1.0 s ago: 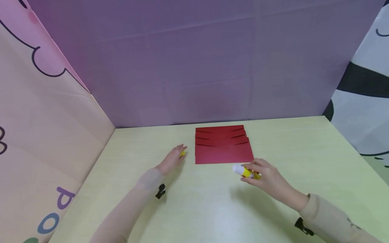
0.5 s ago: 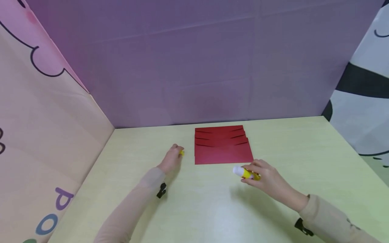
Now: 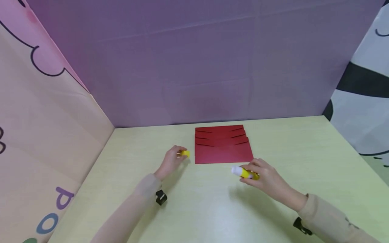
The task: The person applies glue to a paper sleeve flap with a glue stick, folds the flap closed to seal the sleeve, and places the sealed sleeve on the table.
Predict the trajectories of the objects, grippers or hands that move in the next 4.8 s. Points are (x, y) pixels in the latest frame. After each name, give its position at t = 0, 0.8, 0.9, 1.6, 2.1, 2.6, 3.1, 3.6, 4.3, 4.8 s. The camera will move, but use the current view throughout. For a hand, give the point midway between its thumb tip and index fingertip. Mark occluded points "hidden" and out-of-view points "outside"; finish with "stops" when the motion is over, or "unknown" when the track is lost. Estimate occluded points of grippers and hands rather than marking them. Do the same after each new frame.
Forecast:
yellow glue stick: (246, 173) (242, 173) (241, 174) (239, 176) (239, 176) (237, 177) (236, 177) (236, 178) (235, 179) (231, 182)
yellow glue stick cap: (185, 153) (213, 165) (215, 167) (223, 172) (223, 174) (224, 175) (224, 174) (224, 175) (227, 174) (231, 174)
left hand: (188, 153) (213, 165) (215, 167) (222, 171) (223, 173) (224, 175) (226, 176) (226, 176) (220, 174) (210, 173)
right hand: (242, 176) (239, 175) (239, 175) (234, 176) (236, 178) (233, 178) (232, 178) (232, 179) (231, 181) (229, 182)

